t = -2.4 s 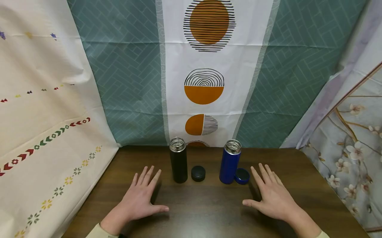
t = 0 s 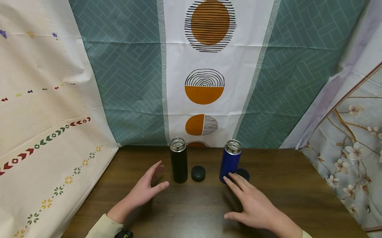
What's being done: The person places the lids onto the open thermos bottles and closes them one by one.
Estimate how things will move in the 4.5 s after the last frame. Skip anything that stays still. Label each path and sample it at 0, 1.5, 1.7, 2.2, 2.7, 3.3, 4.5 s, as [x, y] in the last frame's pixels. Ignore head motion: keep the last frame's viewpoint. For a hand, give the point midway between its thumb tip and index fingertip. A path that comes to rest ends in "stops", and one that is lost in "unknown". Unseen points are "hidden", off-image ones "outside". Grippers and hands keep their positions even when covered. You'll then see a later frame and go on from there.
left hand: [163, 172] [164, 166] [165, 165] [166, 163] [169, 161] [172, 159] [176, 158]
right hand: [222, 195] [206, 190] [205, 189] [201, 186] [198, 183] [194, 179] [189, 174]

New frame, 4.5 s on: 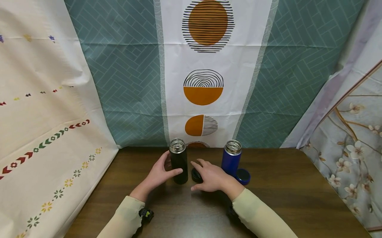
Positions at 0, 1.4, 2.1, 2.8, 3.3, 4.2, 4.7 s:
black thermos bottle: [178, 163] [179, 162] [179, 163] [179, 162] [181, 164] [187, 171] [190, 176]
black thermos lid: [196, 175] [196, 175] [196, 174] [196, 175] [198, 177] [203, 182] [207, 186]
left hand: [175, 159] [179, 163] [180, 163] [179, 163] [181, 165] [187, 172] [191, 177]
right hand: [189, 175] [190, 178] [192, 177] [193, 178] [194, 179] [198, 183] [202, 188]

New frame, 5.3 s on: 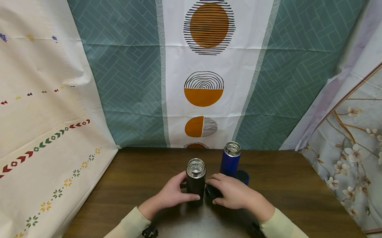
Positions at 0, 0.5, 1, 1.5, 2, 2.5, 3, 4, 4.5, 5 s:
black thermos bottle: [196, 183] [200, 188] [202, 189] [202, 190] [202, 189] stops
black thermos lid: [213, 192] [218, 192] [222, 189] [225, 184] [225, 176] [226, 168] [227, 161] [216, 160] [212, 162] [208, 165]
left hand: [197, 186] [201, 190] [203, 191] stops
right hand: [208, 193] [213, 192] [217, 191] [219, 186] [220, 179] [219, 171] [219, 164] [209, 164] [205, 168] [202, 170]

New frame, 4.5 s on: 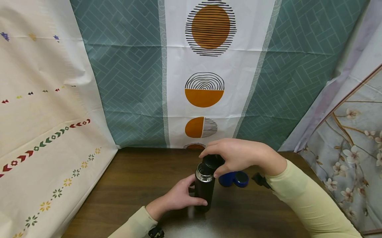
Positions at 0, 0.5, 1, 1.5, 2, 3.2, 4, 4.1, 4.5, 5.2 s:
black thermos lid: [213, 163] [209, 165] [207, 166] stops
right hand: [206, 168] [202, 170] [200, 171] [198, 173] [199, 173] [199, 175] [198, 174] [198, 174] [200, 169] [204, 169]

